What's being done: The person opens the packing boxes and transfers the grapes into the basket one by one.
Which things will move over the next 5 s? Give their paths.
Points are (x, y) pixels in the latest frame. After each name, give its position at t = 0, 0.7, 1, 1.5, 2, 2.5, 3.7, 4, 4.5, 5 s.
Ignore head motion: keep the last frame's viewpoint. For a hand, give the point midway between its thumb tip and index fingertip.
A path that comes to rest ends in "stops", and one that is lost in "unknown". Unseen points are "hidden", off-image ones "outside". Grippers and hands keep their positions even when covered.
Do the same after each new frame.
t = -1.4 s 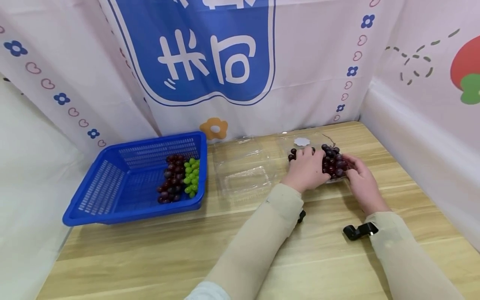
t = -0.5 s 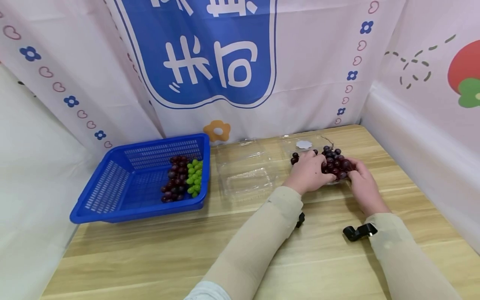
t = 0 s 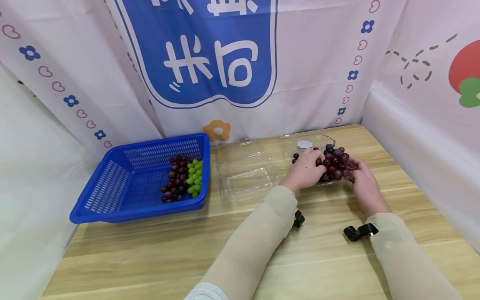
large red grape bunch: (329, 165) (333, 167) (333, 167) (319, 152) (309, 144) (260, 141) (126, 145) (136, 160) (150, 175) (157, 178)
left hand: (317, 166) (333, 168) (323, 172) (315, 143) (294, 126) (251, 113) (119, 116) (137, 137) (144, 154) (148, 155)

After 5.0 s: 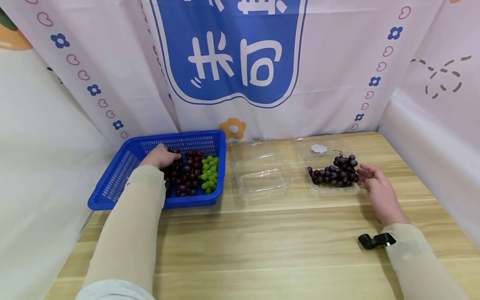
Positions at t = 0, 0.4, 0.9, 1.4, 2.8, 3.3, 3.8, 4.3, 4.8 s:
dark purple grape bunch: (337, 172) (337, 172) (337, 172) (337, 172) (337, 172) (345, 172) (345, 171) (350, 173) (349, 171)
left hand: (164, 149) (165, 148) (176, 141) (217, 134) (331, 171) (335, 171) (341, 175) (337, 178) (346, 170)

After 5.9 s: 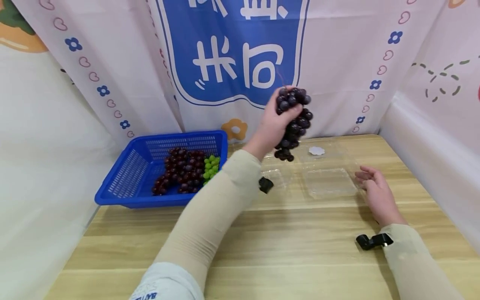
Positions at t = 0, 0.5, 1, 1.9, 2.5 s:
dark purple grape bunch: (293, 121) (226, 113) (168, 130) (148, 164) (153, 170)
left hand: (293, 98) (227, 90) (171, 107) (143, 154) (150, 149)

